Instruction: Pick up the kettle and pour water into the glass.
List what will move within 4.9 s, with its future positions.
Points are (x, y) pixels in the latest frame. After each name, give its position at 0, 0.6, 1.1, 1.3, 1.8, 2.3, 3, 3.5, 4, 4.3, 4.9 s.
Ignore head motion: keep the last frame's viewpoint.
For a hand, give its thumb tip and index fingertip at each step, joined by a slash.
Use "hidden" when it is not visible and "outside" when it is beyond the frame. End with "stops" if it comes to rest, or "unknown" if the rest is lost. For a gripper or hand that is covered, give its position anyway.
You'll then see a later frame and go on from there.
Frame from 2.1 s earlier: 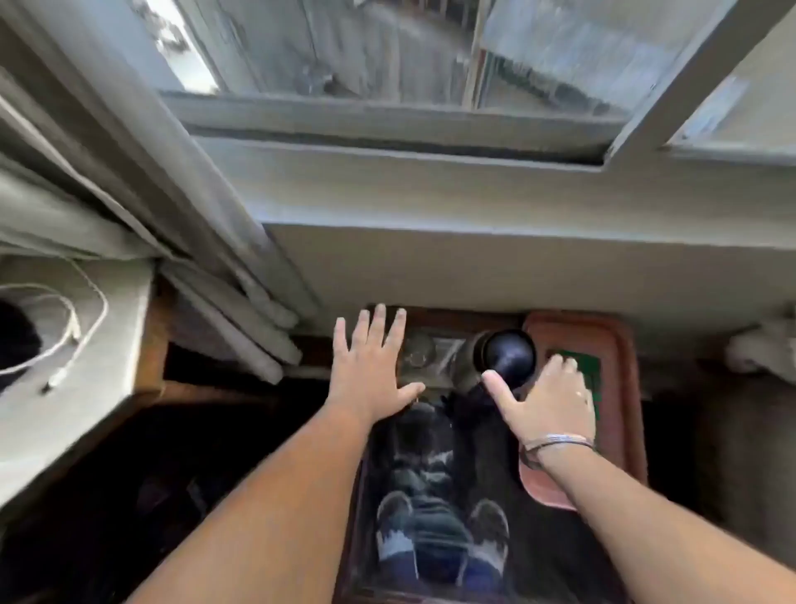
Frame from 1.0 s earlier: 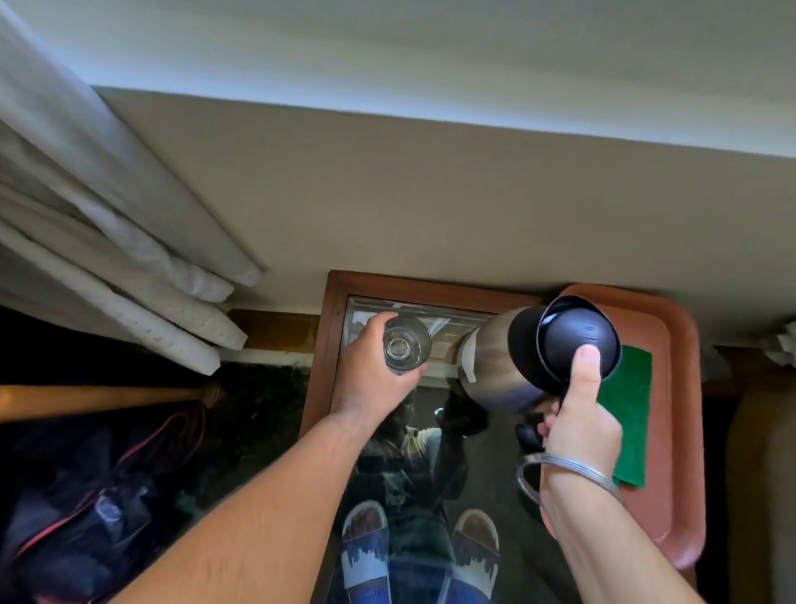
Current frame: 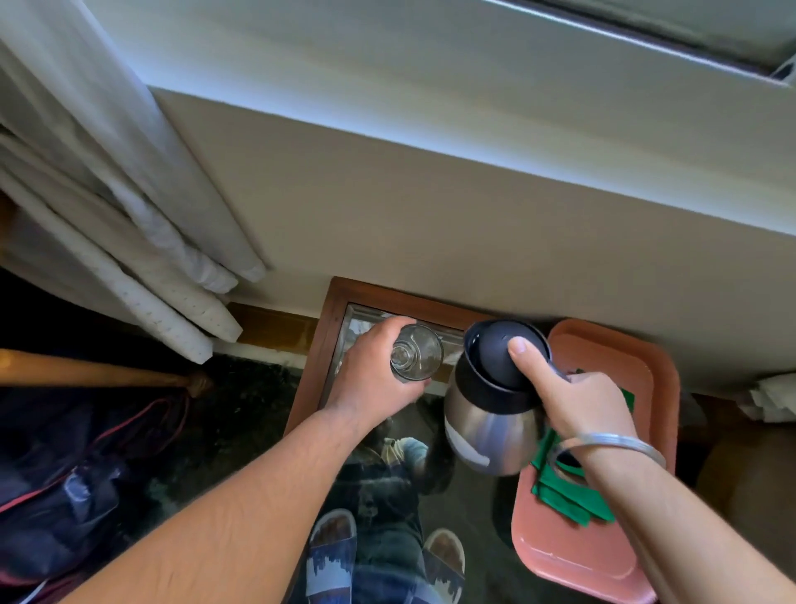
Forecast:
steel kettle with black lid: (495, 399) (699, 543) hidden hidden hidden hidden hidden hidden hidden hidden hidden
clear drinking glass: (415, 352) (419, 381) (545, 451) (635, 457) hidden hidden hidden hidden hidden hidden hidden
left hand: (432, 379)/(414, 321) (455, 439)/(423, 322) (631, 595)/(550, 283) outside/(635, 283) unknown
right hand: (510, 343)/(544, 415) (620, 396)/outside unknown

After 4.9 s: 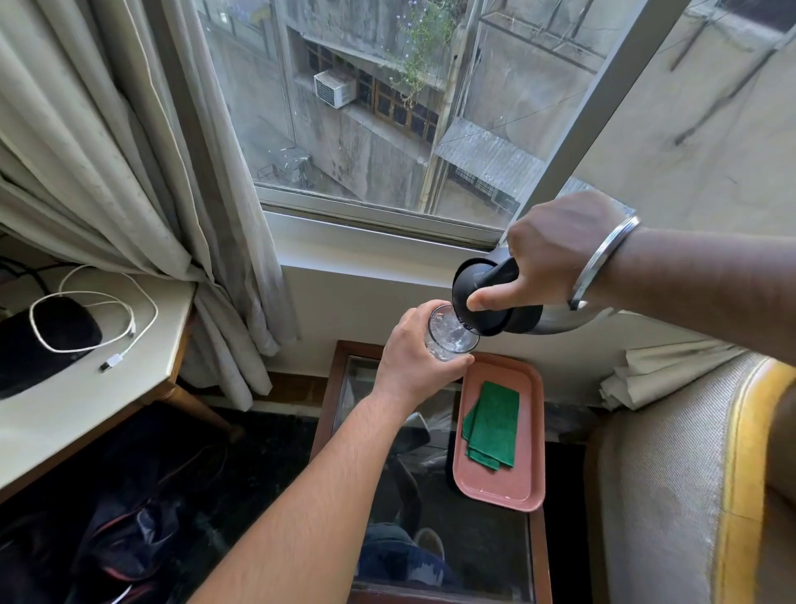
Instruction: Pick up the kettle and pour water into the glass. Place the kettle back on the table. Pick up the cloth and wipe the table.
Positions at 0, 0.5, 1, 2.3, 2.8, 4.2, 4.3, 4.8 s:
steel kettle with black lid: (522, 316) (501, 351) (432, 423) (412, 456) (419, 460) stops
clear drinking glass: (450, 331) (429, 339) (374, 399) (361, 462) stops
green cloth: (491, 425) (491, 425) (491, 425) (491, 425) (491, 425) (396, 371) (392, 394) (386, 390)
left hand: (470, 355)/(449, 305) (449, 360)/(425, 314) (392, 414)/(372, 379) (375, 477)/(361, 440) (369, 438)/(351, 413) (368, 407)/(336, 380) stops
right hand: (467, 309)/(550, 274) (468, 302)/(533, 325) (447, 389)/(458, 439) (426, 467)/(420, 490) (473, 445)/(468, 445) (368, 385)/(365, 362) (379, 417)/(364, 401) (375, 414)/(361, 402)

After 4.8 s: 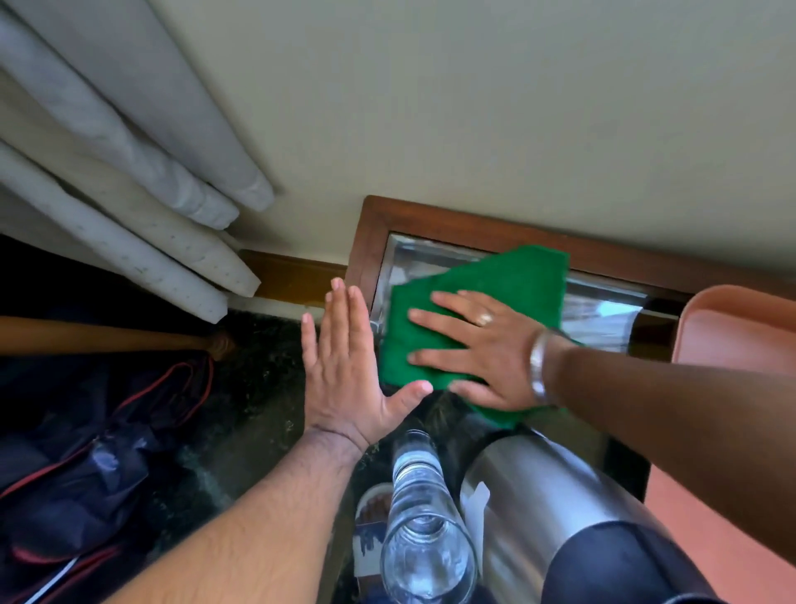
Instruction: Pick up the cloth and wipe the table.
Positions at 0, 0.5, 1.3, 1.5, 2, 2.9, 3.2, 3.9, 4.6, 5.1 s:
green cloth: (479, 319) (588, 313) (581, 327) (585, 354) (561, 337) (572, 314) (523, 348) (543, 319) (604, 335) (768, 461)
left hand: (430, 368)/(355, 288) (437, 378)/(384, 296) (442, 378)/(384, 303) (441, 380)/(385, 304) (440, 378)/(383, 304) (440, 379)/(380, 303) (444, 377)/(382, 303) (448, 391)/(382, 305) (444, 367)/(396, 286) (527, 353)/(508, 291)
right hand: (452, 378)/(419, 344) (537, 324)/(527, 264) (521, 340)/(540, 274) (543, 381)/(536, 313) (520, 367)/(498, 311) (526, 331)/(506, 276) (494, 397)/(456, 349) (481, 352)/(471, 280) (617, 330)/(607, 313) (767, 524)/(772, 513)

